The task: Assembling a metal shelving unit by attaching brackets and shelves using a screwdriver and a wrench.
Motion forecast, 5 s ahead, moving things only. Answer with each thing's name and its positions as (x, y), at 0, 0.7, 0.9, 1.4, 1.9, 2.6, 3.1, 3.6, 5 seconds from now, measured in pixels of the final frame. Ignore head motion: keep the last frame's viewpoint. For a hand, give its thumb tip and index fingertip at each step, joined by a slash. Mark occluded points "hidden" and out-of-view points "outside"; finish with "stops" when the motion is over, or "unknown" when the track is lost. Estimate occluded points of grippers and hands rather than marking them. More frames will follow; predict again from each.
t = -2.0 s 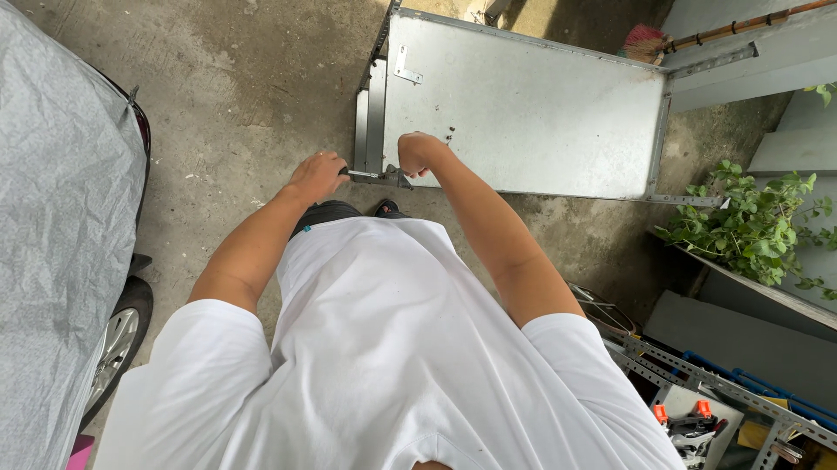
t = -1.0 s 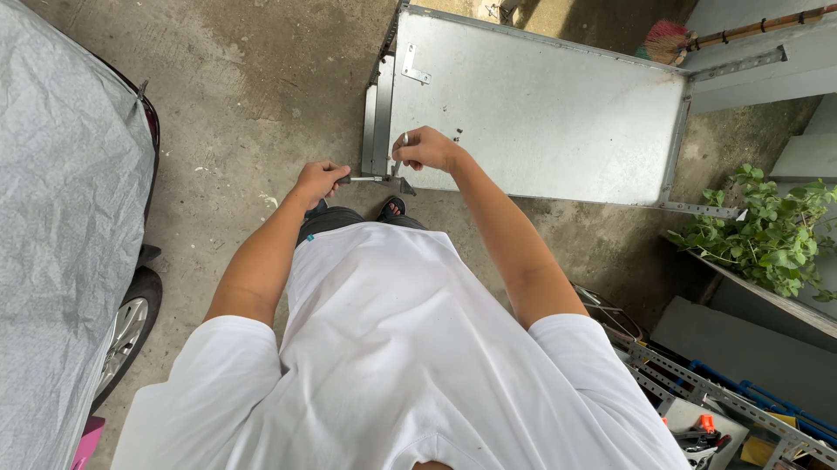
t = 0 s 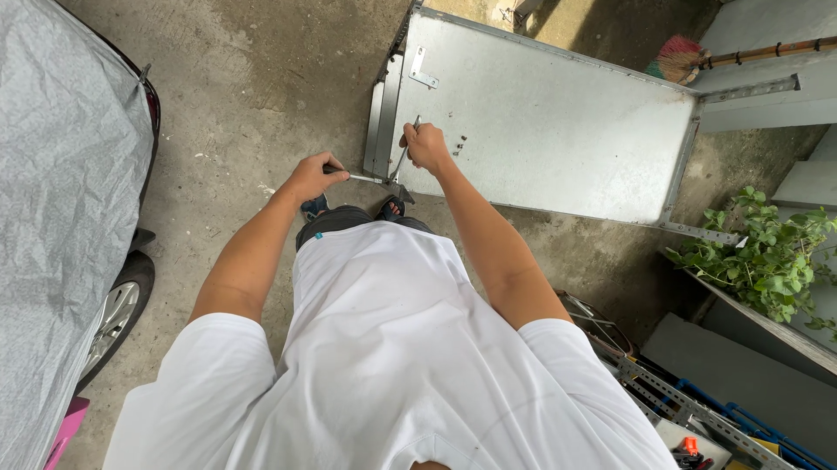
silver adjustable wrench: (404, 151) (407, 152) (408, 152) (411, 152) (412, 152) (416, 150) (418, 151) (422, 151) (413, 158)
left hand: (348, 174)/(339, 175) (359, 179)/(345, 188) (360, 173)/(346, 186) (361, 186)/(340, 197) (365, 182)/(348, 189) (364, 196)/(343, 191) (348, 177)/(345, 172) (360, 180)/(344, 184) (364, 180)/(344, 184)
right hand: (407, 125)/(405, 150) (409, 126)/(407, 151) (410, 128)/(408, 152) (412, 127)/(410, 151) (415, 126)/(412, 150) (418, 124)/(414, 149) (421, 125)/(416, 149) (428, 125)/(424, 148) (414, 138)/(412, 157)

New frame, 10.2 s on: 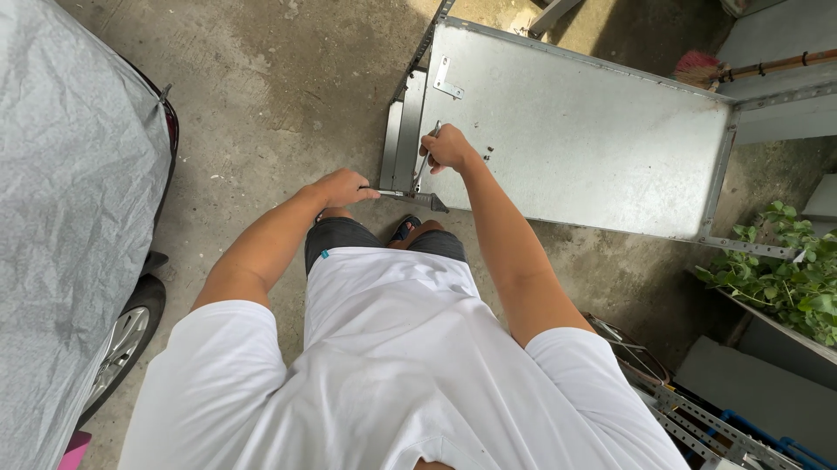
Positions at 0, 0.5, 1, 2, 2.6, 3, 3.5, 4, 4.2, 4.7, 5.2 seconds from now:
black-handled screwdriver: (377, 191) (332, 157) (379, 32) outside outside outside (380, 9) (380, 14) (380, 11) (399, 19) (402, 18)
silver adjustable wrench: (426, 157) (483, 172) (466, 59) (466, 47) stops
flat metal L-bracket: (443, 82) (443, 82) (443, 82) (421, 59) (408, 34) (404, 26) (402, 31) hidden hidden hidden hidden
left hand: (379, 198)/(357, 200) (340, 166)/(322, 182) (383, 48)/(365, 60) (390, 17)/(390, 16) (392, 13)/(392, 15) (393, 20)/(394, 19) (396, 37)/(394, 30) (395, 45)/(394, 34) (396, 42)/(395, 30) (402, 39)/(398, 34) (402, 38)/(400, 32)
right hand: (425, 139)/(425, 156) (491, 166)/(480, 171) (461, 131)/(469, 120) (409, 62)/(419, 67) (401, 31)/(405, 25) (404, 24)/(405, 19) (405, 34)/(405, 37) (406, 37)/(405, 40) (401, 42)/(404, 44) (409, 28)/(409, 29) (409, 42)/(414, 45)

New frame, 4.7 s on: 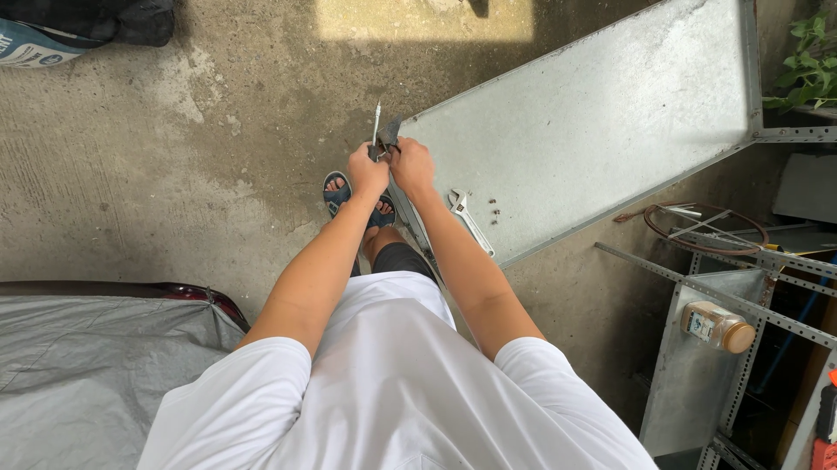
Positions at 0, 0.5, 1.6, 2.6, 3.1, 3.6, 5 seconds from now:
black-handled screwdriver: (375, 136) (378, 136) (380, 133) (391, 110) (399, 109) (402, 104) (399, 93)
left hand: (388, 153)/(381, 147) (389, 155)/(383, 148) (390, 161)/(385, 134) (406, 129)/(393, 133) (400, 128)/(396, 125) (406, 121)/(398, 124) (409, 110)/(388, 118)
right hand: (392, 149)/(391, 147) (395, 149)/(400, 146) (390, 155)/(394, 151) (398, 160)/(400, 152) (374, 145)/(385, 143) (374, 145)/(385, 141) (372, 139)/(382, 138)

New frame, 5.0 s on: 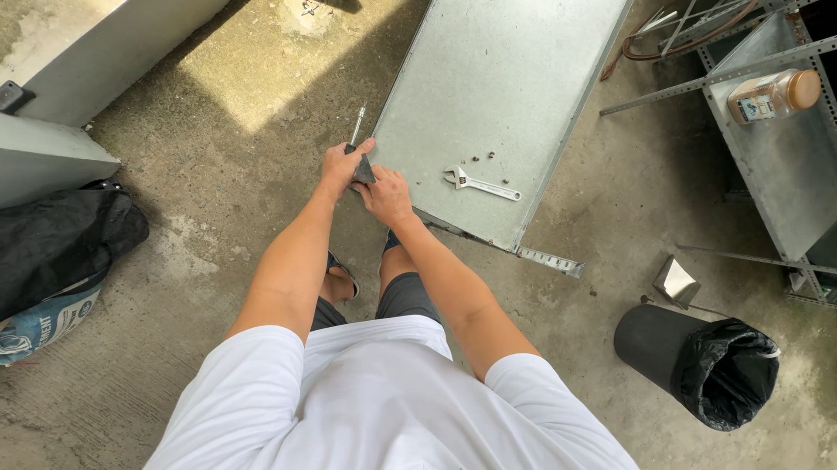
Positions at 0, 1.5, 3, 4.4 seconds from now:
black-handled screwdriver: (354, 134) (349, 205) (350, 195) (330, 179)
silver adjustable wrench: (480, 184) (447, 207) (365, 197) (376, 208)
left hand: (371, 141)/(360, 159) (381, 199)/(373, 210) (377, 197)/(360, 203) (354, 181)/(344, 192)
right hand: (357, 185)/(364, 178) (464, 212)/(464, 199) (389, 190)/(386, 186) (397, 180)/(395, 191)

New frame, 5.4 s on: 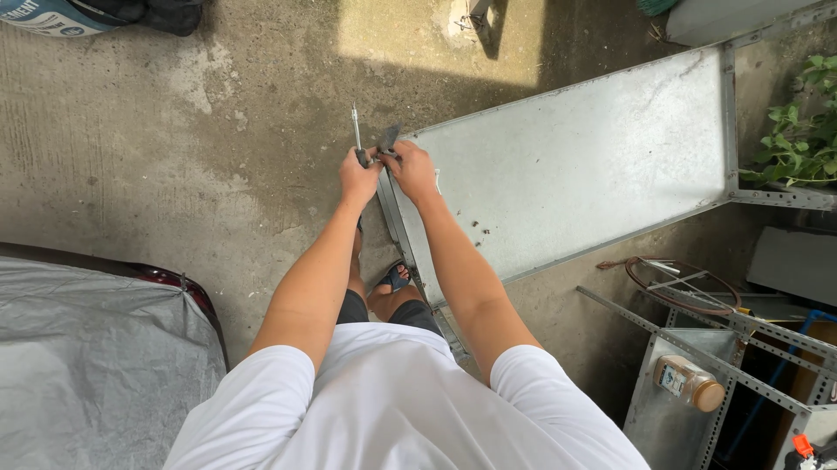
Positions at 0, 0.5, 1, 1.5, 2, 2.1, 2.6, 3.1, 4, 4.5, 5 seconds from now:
black-handled screwdriver: (358, 141) (359, 142) (358, 142) (359, 142) (355, 142) (355, 135) (358, 128) (364, 135) (339, 160) (374, 205) (391, 202)
flat metal L-bracket: hidden (405, 147) (391, 156) (386, 156) (384, 152) (383, 152) hidden hidden hidden hidden hidden
left hand: (379, 161)/(368, 158) (384, 164)/(367, 158) (385, 162)/(369, 160) (376, 159)/(366, 160) (380, 153)/(367, 153) (375, 150)/(364, 151) (375, 145)/(365, 147) (380, 155)/(370, 154) (368, 162)/(356, 176) (395, 218)/(382, 229) (412, 219)/(398, 224)
right hand: (378, 159)/(389, 150) (413, 141)/(416, 137) (397, 169)/(398, 163) (387, 157)/(386, 151) (387, 157)/(384, 150) (385, 156)/(382, 150) (383, 155)/(384, 153) (387, 168)/(388, 164) (463, 229)/(480, 211) (457, 206)/(456, 197) (465, 191)/(469, 181)

